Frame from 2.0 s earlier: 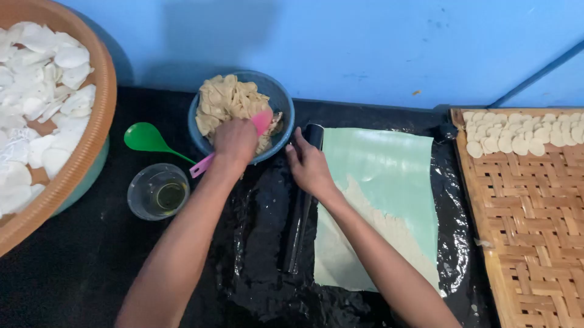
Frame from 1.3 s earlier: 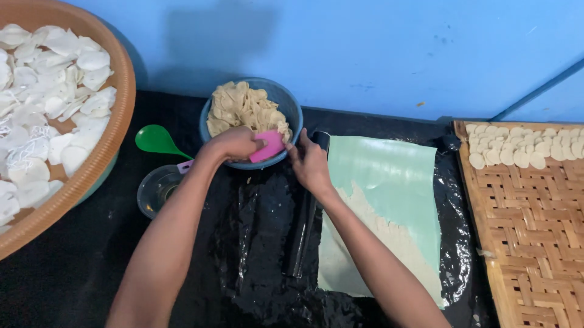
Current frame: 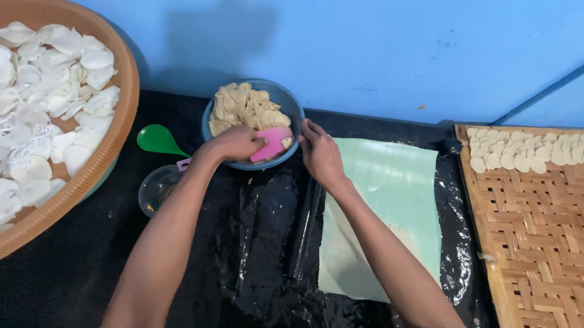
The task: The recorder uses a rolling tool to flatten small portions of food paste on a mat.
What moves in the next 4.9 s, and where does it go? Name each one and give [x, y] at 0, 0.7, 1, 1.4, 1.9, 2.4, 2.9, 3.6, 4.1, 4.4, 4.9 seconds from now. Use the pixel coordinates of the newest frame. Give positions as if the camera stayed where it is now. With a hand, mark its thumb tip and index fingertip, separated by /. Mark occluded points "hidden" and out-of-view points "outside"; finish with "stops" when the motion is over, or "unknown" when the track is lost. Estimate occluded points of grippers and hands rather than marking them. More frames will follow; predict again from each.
black rolling pin: [308, 211] [308, 211] [308, 211] [308, 211] [308, 211] [308, 211] [308, 211] [308, 211] [307, 202] [291, 211] [315, 229]
light green mat with flattened paste: [381, 219] [381, 219] [381, 219] [381, 219] [381, 219] [381, 219] [381, 219] [381, 219] [381, 219] [381, 219] [339, 204]
small lump of paste: [287, 142] [288, 142] [291, 141] [291, 137] [292, 136] [292, 134] [409, 192] [412, 233] [407, 240] stops
left hand: [267, 143]/[252, 147] [266, 150]/[255, 149] [264, 150]/[250, 153] [267, 149]/[251, 156] [266, 147]/[255, 151] [259, 147]/[245, 147] [298, 217]/[281, 209] [316, 223]/[294, 211] [317, 226]/[293, 210] [300, 233]/[282, 215] [303, 252]/[288, 223]
right hand: [302, 137]/[304, 122] [303, 138]/[303, 120] [304, 137]/[304, 120] [291, 145]/[295, 133] [294, 142]/[294, 137] [301, 126]/[294, 126] [425, 194]/[417, 183] [433, 238]/[423, 225] [429, 250]/[414, 227] [425, 194]/[435, 180] [389, 163]/[383, 164]

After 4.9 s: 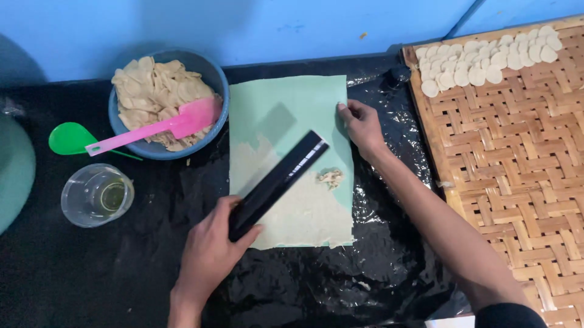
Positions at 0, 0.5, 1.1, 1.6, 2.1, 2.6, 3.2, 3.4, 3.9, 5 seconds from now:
black rolling pin: [265, 196] [310, 177] [308, 189] [314, 208] [313, 194] [308, 193] [306, 195] [306, 180] [304, 160] [306, 161]
left hand: [252, 224]/[231, 197] [312, 193]/[311, 163] [310, 210]/[305, 175] [318, 225]/[311, 191] [315, 207]/[309, 182] [315, 173]/[294, 146] [317, 181]/[292, 152] [314, 151]/[290, 121] [309, 117]/[292, 99] [318, 146]/[296, 118]
right hand: [343, 104]/[339, 106] [341, 149]/[344, 129] [341, 182]/[355, 146] [356, 231]/[356, 198] [348, 187]/[347, 162] [337, 160]/[336, 133] [336, 169]/[341, 139] [332, 142]/[335, 115] [341, 93]/[353, 70] [337, 133]/[335, 107]

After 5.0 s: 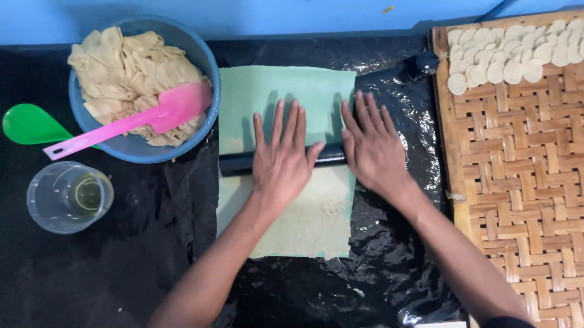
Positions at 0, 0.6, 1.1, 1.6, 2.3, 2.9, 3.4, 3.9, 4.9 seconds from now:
black rolling pin: [307, 158] [303, 131] [303, 188] [304, 197] [308, 218] [319, 243] [314, 230] [315, 231] [321, 173]
left hand: [323, 146]/[299, 108] [311, 145]/[302, 119] [319, 190]/[296, 158] [318, 204]/[297, 169] [315, 252]/[308, 216] [314, 258]/[314, 228] [325, 234]/[305, 195] [326, 242]/[307, 201] [334, 169]/[323, 151]
right hand: [346, 132]/[347, 100] [364, 52]/[381, 24] [329, 140]/[350, 105] [335, 165]/[349, 131] [344, 217]/[356, 182] [368, 263]/[371, 238] [350, 237]/[360, 204] [348, 251]/[365, 216] [385, 112]/[409, 86]

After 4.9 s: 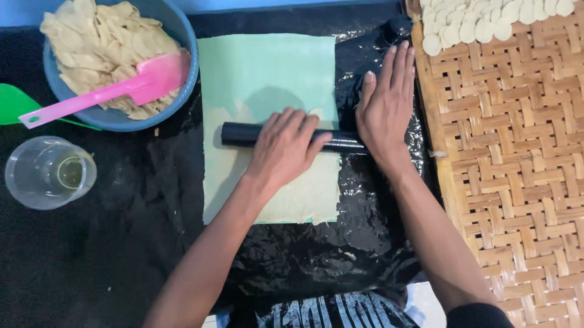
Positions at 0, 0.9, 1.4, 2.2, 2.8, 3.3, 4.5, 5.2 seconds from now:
black rolling pin: [312, 140] [308, 174] [318, 199] [302, 146] [304, 156] [300, 110] [296, 155] [296, 155]
left hand: [324, 134]/[312, 117] [332, 200]/[304, 159] [318, 219]/[311, 187] [311, 127]/[288, 90] [317, 151]/[291, 113] [314, 60]/[294, 25] [298, 154]/[282, 116] [302, 162]/[282, 121]
right hand: [372, 75]/[394, 47] [345, 171]/[358, 134] [369, 206]/[373, 182] [335, 129]/[347, 94] [332, 151]/[347, 113] [342, 48]/[358, 17] [333, 147]/[344, 111] [329, 155]/[347, 115]

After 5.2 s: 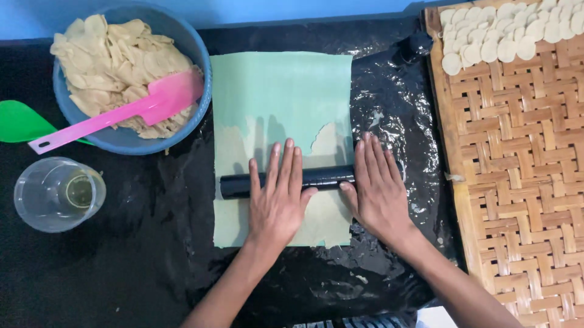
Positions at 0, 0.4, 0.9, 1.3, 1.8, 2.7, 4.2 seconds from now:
black rolling pin: [308, 180] [311, 153] [310, 102] [300, 123] [220, 223] [222, 215] [218, 218]
left hand: [314, 188]/[294, 145] [324, 169]/[312, 128] [320, 110]/[305, 75] [302, 148]/[284, 117] [220, 257]/[202, 245] [225, 248]/[210, 239] [221, 253]/[207, 243]
right hand: [343, 181]/[362, 141] [338, 151]/[352, 115] [351, 46]/[375, 20] [393, 123]/[396, 104] [381, 216]/[362, 187] [379, 242]/[369, 207] [354, 229]/[353, 214]

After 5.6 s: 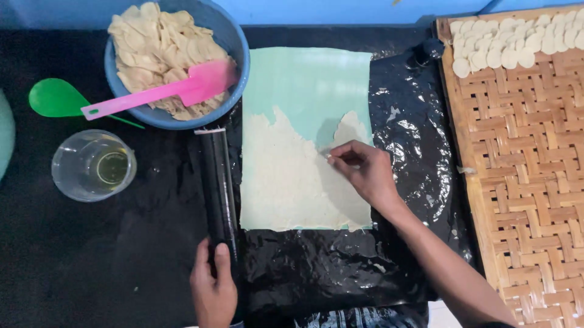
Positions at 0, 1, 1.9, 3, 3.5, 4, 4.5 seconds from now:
pink spatula: [177, 88] [177, 88] [186, 102] [200, 110] [212, 121] [186, 122] [177, 125]
black rolling pin: [218, 202] [236, 187] [218, 188] stops
left hand: [220, 245]/[216, 237] [243, 221]/[218, 210] [192, 111]/[172, 97] [203, 102]/[195, 115] [219, 108]/[203, 120] [197, 112]/[175, 139] [184, 104]/[164, 135]
right hand: [334, 158]/[336, 153] [329, 163]/[324, 142] [245, 103]/[259, 75] [248, 98]/[252, 85] [251, 101]/[255, 85] [253, 96]/[247, 85] [256, 107]/[251, 94]

